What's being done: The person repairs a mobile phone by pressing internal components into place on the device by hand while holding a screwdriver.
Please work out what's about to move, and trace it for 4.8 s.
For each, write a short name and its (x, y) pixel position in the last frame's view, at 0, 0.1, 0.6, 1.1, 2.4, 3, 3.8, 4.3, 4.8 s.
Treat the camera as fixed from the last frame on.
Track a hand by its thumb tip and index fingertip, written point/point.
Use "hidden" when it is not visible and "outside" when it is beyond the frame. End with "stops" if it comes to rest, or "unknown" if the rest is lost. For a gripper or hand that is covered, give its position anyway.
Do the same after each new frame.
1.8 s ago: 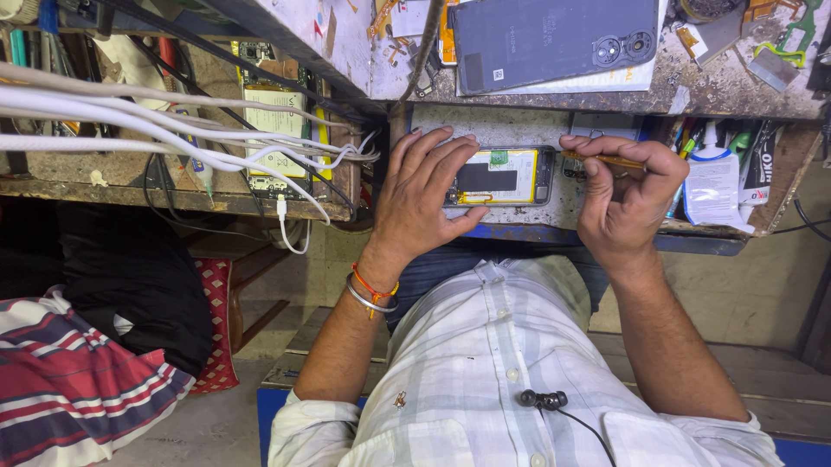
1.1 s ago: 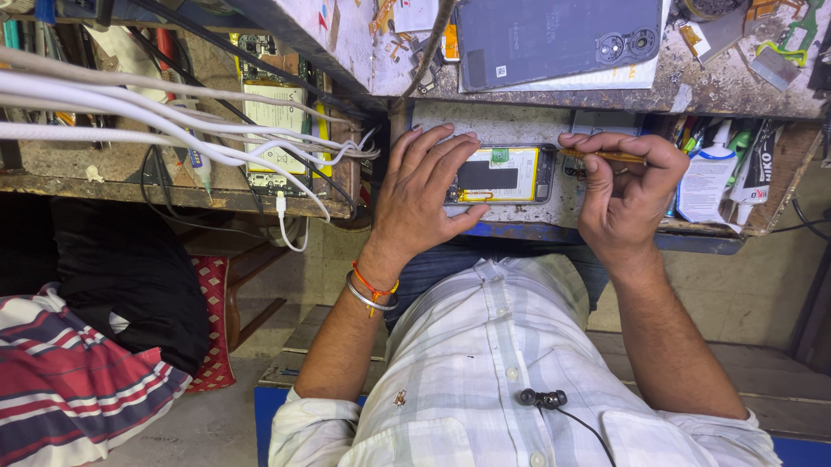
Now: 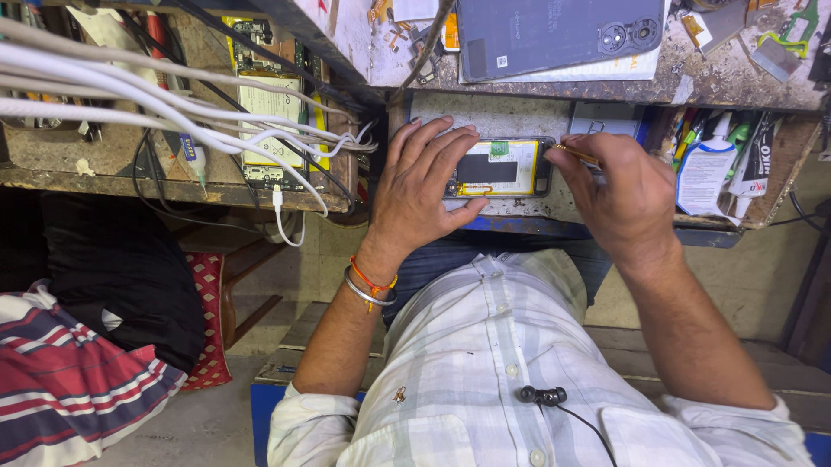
gold precision screwdriver: (580, 156) (577, 153) hidden hidden hidden (568, 167) (819, 66) (780, 43) (767, 51)
right hand: (551, 154)/(585, 143) (546, 150)/(583, 143) (572, 161)/(583, 149) (590, 160)/(586, 141) (584, 169)/(576, 145) (583, 184)/(587, 169) (774, 74)/outside (740, 46)/outside (729, 51)/outside

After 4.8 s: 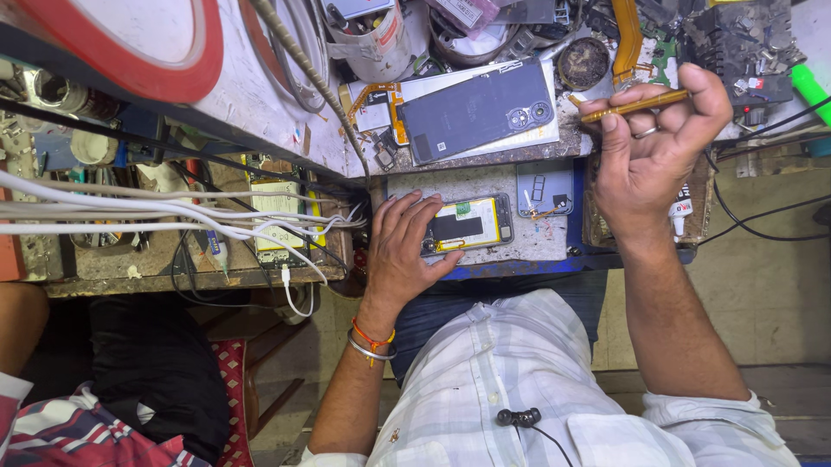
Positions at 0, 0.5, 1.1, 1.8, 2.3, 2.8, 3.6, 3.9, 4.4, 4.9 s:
gold precision screwdriver: (632, 108) (645, 108) (574, 200) (547, 198) (545, 196) (534, 202) (505, 209) (509, 208) stops
right hand: (609, 111)/(678, 84) (621, 116)/(692, 89) (565, 201)/(611, 181) (536, 203)/(571, 183) (534, 201)/(568, 180) (521, 206)/(546, 186) (499, 212)/(506, 195) (506, 205)/(511, 187) (515, 205)/(514, 187) (511, 207)/(516, 181)

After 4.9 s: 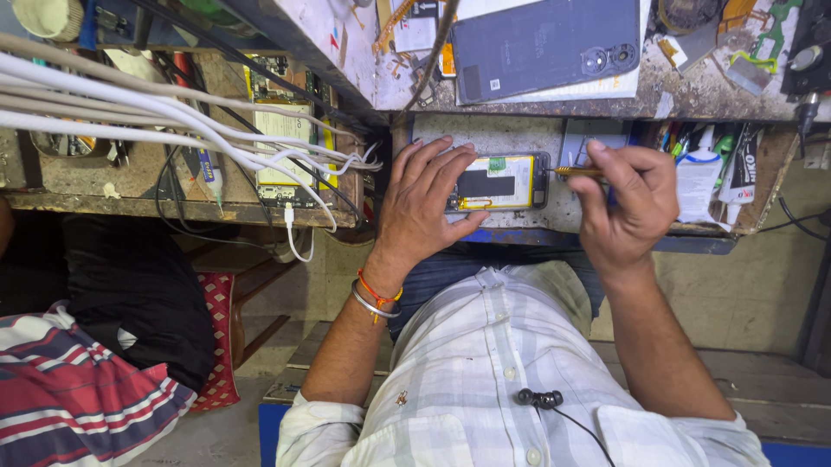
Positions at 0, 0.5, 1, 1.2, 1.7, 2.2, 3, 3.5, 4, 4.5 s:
gold precision screwdriver: (579, 171) (561, 167) (572, 169) (558, 161) (565, 172) (583, 167) (778, 96) (773, 92) (777, 92) (639, 181)
right hand: (572, 171)/(591, 142) (573, 163)/(581, 143) (548, 171)/(579, 152) (549, 167)/(564, 152) (555, 178)/(576, 161) (558, 168)/(594, 143) (725, 103)/outside (721, 101)/outside (722, 112)/outside (616, 179)/(692, 162)

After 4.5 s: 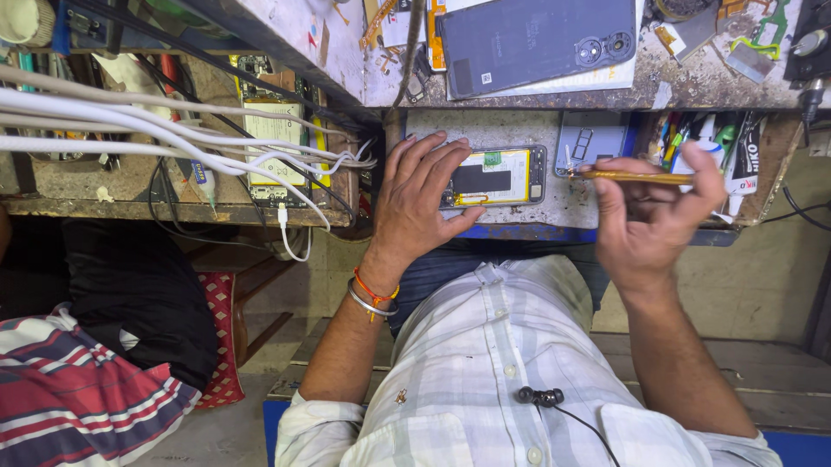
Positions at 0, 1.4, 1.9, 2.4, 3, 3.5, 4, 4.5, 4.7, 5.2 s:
gold precision screwdriver: (634, 176) (586, 184) (587, 184) (579, 187) (591, 191) (589, 189) (595, 186) (545, 192) (548, 186) (564, 184)
right hand: (611, 175)/(687, 157) (567, 186)/(608, 161) (567, 187)/(609, 163) (563, 186)/(600, 165) (588, 189)/(618, 168) (579, 188)/(608, 177) (586, 188)/(619, 177) (534, 196)/(544, 171) (544, 188)/(548, 177) (549, 179)/(563, 170)

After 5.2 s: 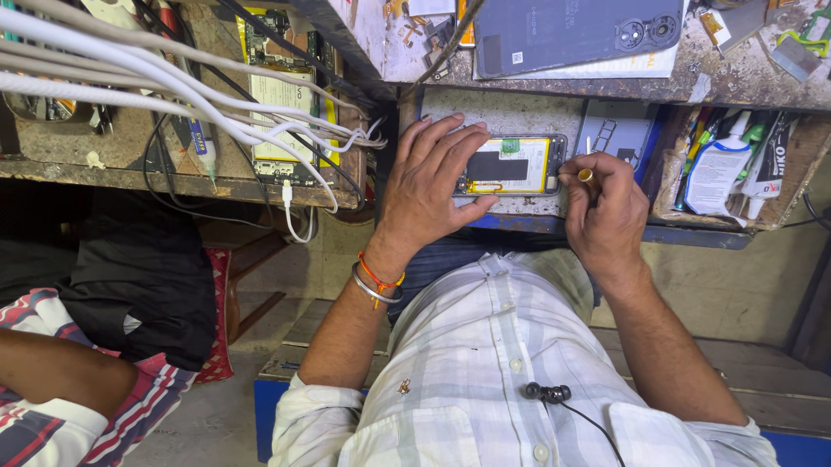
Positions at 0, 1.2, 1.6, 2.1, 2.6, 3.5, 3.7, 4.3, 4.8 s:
gold precision screwdriver: (586, 178) (623, 183) (618, 180) (620, 178) (619, 178) (612, 180) (609, 182) (586, 179) (578, 173)
right hand: (569, 171)/(587, 163) (636, 183)/(670, 183) (623, 180)/(658, 179) (625, 179)/(657, 177) (622, 179)/(654, 176) (606, 174)/(635, 171) (598, 178)/(629, 175) (576, 182)/(594, 159) (554, 177)/(577, 170)

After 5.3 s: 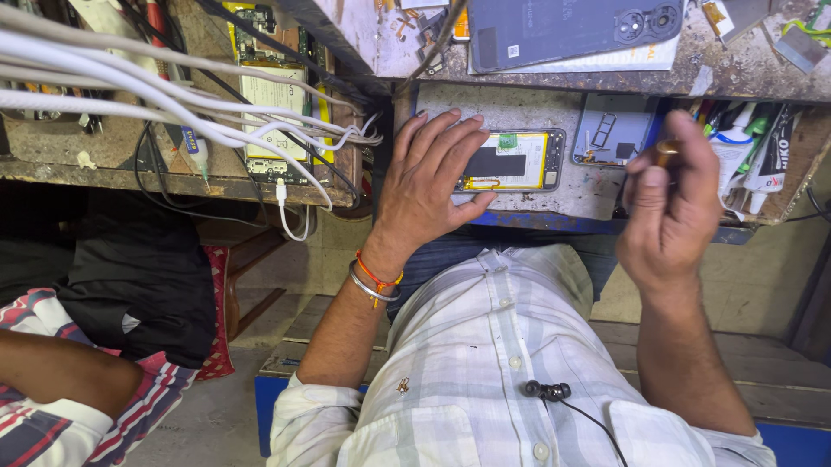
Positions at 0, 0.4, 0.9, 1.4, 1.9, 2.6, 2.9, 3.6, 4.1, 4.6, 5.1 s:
gold precision screwdriver: (662, 153) (618, 164) (613, 168) (616, 166) (614, 166) (615, 167) (614, 167) (595, 173) (584, 174) (570, 168) (568, 169)
left hand: (491, 194)/(481, 132) (530, 205)/(542, 178) (532, 209)/(552, 177) (531, 208)/(546, 177) (531, 207)/(546, 177) (531, 209)/(551, 176) (531, 208)/(553, 174) (531, 206)/(551, 172) (532, 204)/(553, 170) (530, 204)/(548, 169) (531, 204)/(544, 171)
right hand: (641, 167)/(657, 141) (633, 163)/(666, 158) (619, 168)/(650, 163) (625, 166)/(657, 158) (620, 167)/(653, 159) (623, 165)/(655, 160) (622, 164)/(652, 163) (611, 172)/(642, 168) (574, 179)/(614, 177) (578, 183)/(617, 177) (585, 190)/(612, 179)

